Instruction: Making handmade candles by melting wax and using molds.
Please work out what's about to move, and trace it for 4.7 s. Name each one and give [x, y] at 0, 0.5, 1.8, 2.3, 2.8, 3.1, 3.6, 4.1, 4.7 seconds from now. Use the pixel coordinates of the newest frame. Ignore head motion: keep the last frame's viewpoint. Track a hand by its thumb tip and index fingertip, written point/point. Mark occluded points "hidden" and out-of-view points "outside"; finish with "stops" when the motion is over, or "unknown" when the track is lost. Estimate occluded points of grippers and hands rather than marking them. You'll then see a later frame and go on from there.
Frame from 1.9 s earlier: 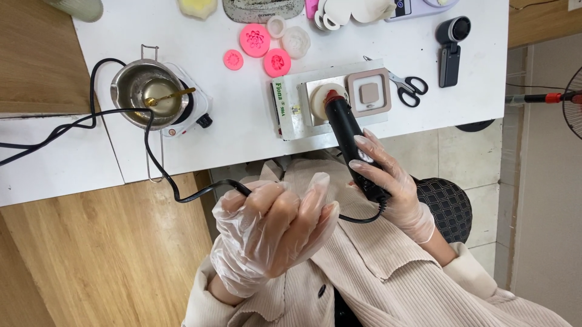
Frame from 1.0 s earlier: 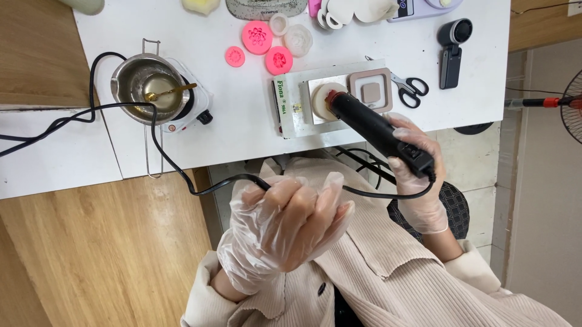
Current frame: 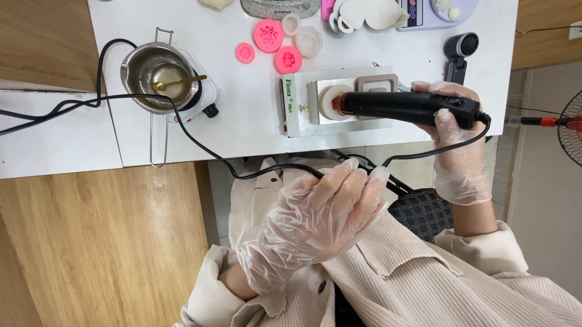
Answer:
black heat gun with red nozzle: [405, 107] [402, 77] [400, 94] [432, 91] [440, 81] [442, 82] [178, 218] [45, 226] [112, 167]
left hand: [370, 203]/[369, 180] [367, 196]/[375, 167] [348, 208]/[348, 175] [363, 219]/[369, 191] [366, 218]/[369, 182] [371, 216]/[375, 184] [125, 279]/[203, 203] [72, 224]/[54, 222] [135, 170]/[101, 174]
right hand: [438, 112]/[439, 90] [436, 61]/[425, 51] [434, 77]/[432, 67] [510, 88]/[495, 77] [501, 80]/[486, 69] [516, 70]/[494, 65] [205, 305]/[191, 320] [201, 236]/[164, 232] [253, 189]/[243, 166]

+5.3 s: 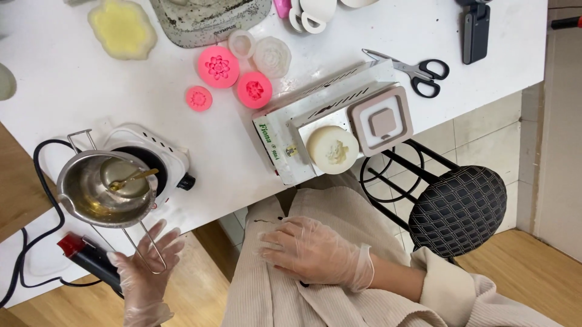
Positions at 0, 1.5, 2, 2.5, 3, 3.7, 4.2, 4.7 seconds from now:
steel melting pot with wire handle: [107, 188] [298, 173] [293, 159] [302, 155] [305, 156] [304, 155] [307, 155] [314, 156]
gold spoon: [132, 178] [293, 134] [298, 108] [321, 103] [326, 103] [330, 103] [337, 103] [347, 105]
left hand: [114, 250]/[162, 226] [313, 252]/[317, 273] [314, 240]/[310, 244] [317, 239]/[308, 239] [317, 239]/[305, 241] [313, 243]/[298, 242] [312, 244]/[299, 245] [314, 244]/[301, 252]
right hand: [277, 267]/[266, 252] [372, 160]/[365, 160] [385, 150]/[375, 143] [402, 148]/[396, 143] [412, 149]/[404, 145] [420, 153]/[412, 148] [427, 155]/[421, 149] [433, 161]/[431, 153]

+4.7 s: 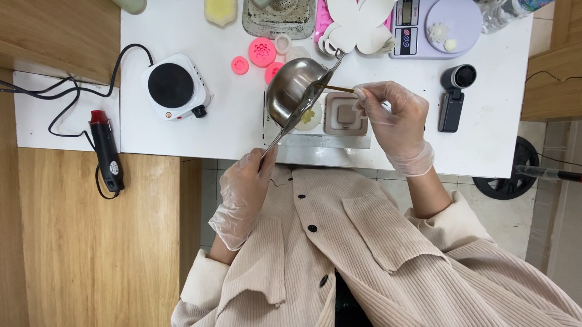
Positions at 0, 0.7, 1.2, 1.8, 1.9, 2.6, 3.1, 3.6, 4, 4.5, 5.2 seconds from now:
steel melting pot with wire handle: [297, 94] [304, 93] [310, 95] [313, 92] [314, 93] [315, 94] [314, 95] [319, 92] [322, 92] [316, 81] [304, 74]
gold spoon: [335, 88] [340, 92] [347, 91] [344, 93] [346, 95] [342, 105] [348, 104] [355, 101] [359, 100] [350, 96] [352, 117]
left hand: [273, 152]/[263, 159] [272, 149]/[261, 160] [274, 147]/[262, 155] [274, 138]/[260, 148] [274, 137]/[260, 148] [272, 136]/[259, 143] [271, 136]/[257, 143] [271, 135]/[258, 140] [273, 135]/[260, 141] [282, 128]/[270, 138] [283, 127]/[281, 143]
right hand: [358, 92]/[360, 91] [356, 96]/[357, 92] [359, 97]/[360, 94] [355, 100]/[360, 97] [353, 103]/[358, 99] [351, 118]/[359, 112] [358, 113]/[361, 105] [364, 111]/[370, 99] [369, 112]/[375, 100] [379, 116]/[382, 115] [383, 130]/[377, 136]

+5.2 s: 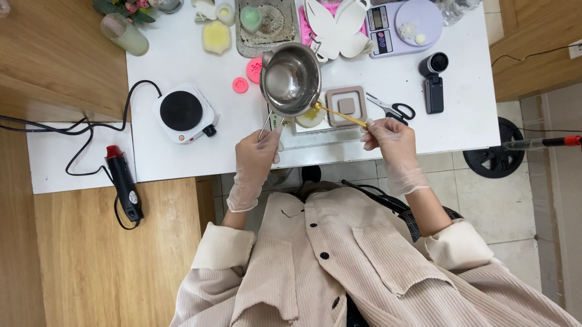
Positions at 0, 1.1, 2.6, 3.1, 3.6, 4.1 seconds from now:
steel melting pot with wire handle: [291, 79] [168, 119] [162, 107] stops
gold spoon: [340, 114] [197, 130] [168, 116] stops
left hand: [278, 129]/[279, 145] [175, 154]/[205, 161] [74, 162]/[61, 164] [178, 156]/[157, 161] [208, 238]/[193, 244] [208, 231]/[196, 237]
right hand: [370, 121]/[366, 128] [211, 133]/[210, 143] [376, 19]/[357, 34] outside outside [351, 1]/outside

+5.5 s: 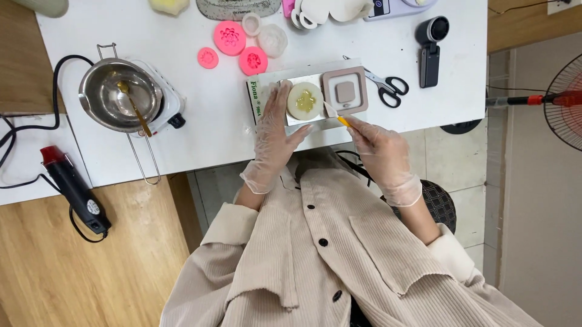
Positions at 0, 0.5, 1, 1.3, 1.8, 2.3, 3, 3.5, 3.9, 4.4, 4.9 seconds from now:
steel melting pot with wire handle: [120, 95] [120, 95] [120, 95] [120, 95] [120, 95] [120, 95] [120, 95] [120, 95] [120, 95] [120, 95] [118, 79]
small spatula with yellow handle: [342, 120] [346, 93] [317, 67] [301, 64] [296, 70] [294, 74] [289, 82] [292, 82] [315, 71] [177, 95] [159, 103]
left hand: [311, 128]/[284, 83] [311, 128]/[284, 86] [312, 121]/[273, 84] [308, 116]/[269, 85] [307, 116]/[267, 88] [309, 115]/[271, 88] [309, 114]/[269, 89] [312, 113]/[269, 84] [309, 120]/[271, 85] [114, 145]/[121, 141] [138, 138]/[168, 145]
right hand: [351, 133]/[349, 117] [358, 99]/[354, 89] [333, 66]/[323, 58] [316, 60]/[310, 52] [307, 62]/[302, 54] [304, 67]/[300, 58] [301, 75]/[297, 65] [306, 74]/[302, 64] [330, 75]/[323, 68] [197, 108]/[180, 91] [181, 113]/[161, 98]

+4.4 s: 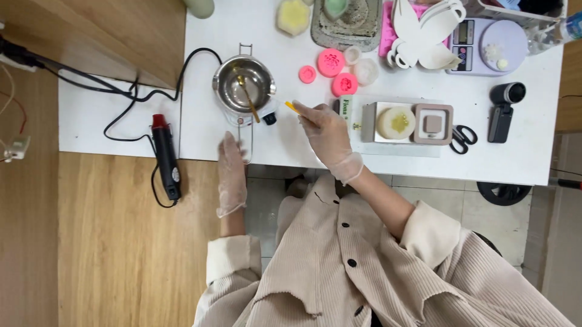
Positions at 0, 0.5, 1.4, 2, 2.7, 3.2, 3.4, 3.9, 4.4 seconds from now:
steel melting pot with wire handle: [244, 85] [233, 84] [264, 98] [264, 98] [264, 98] [264, 98] [264, 98] [264, 98] [258, 96]
small spatula with yellow handle: [291, 106] [267, 109] [403, 172] [400, 162] [395, 158] [393, 156] [384, 153] [332, 129] [294, 116]
left hand: [228, 134]/[227, 132] [234, 134]/[256, 145] [269, 133]/[267, 119] [379, 149]/[384, 123] [374, 149]/[379, 125] [372, 150]/[375, 127] [367, 148]/[370, 127] [264, 137]/[239, 125] [247, 141]/[270, 152]
right hand: [302, 120]/[295, 103] [281, 121]/[271, 106] [402, 185]/[404, 171] [399, 174]/[404, 160] [393, 169]/[399, 154] [390, 167]/[396, 152] [382, 166]/[387, 148] [338, 141]/[335, 123] [305, 132]/[295, 114]

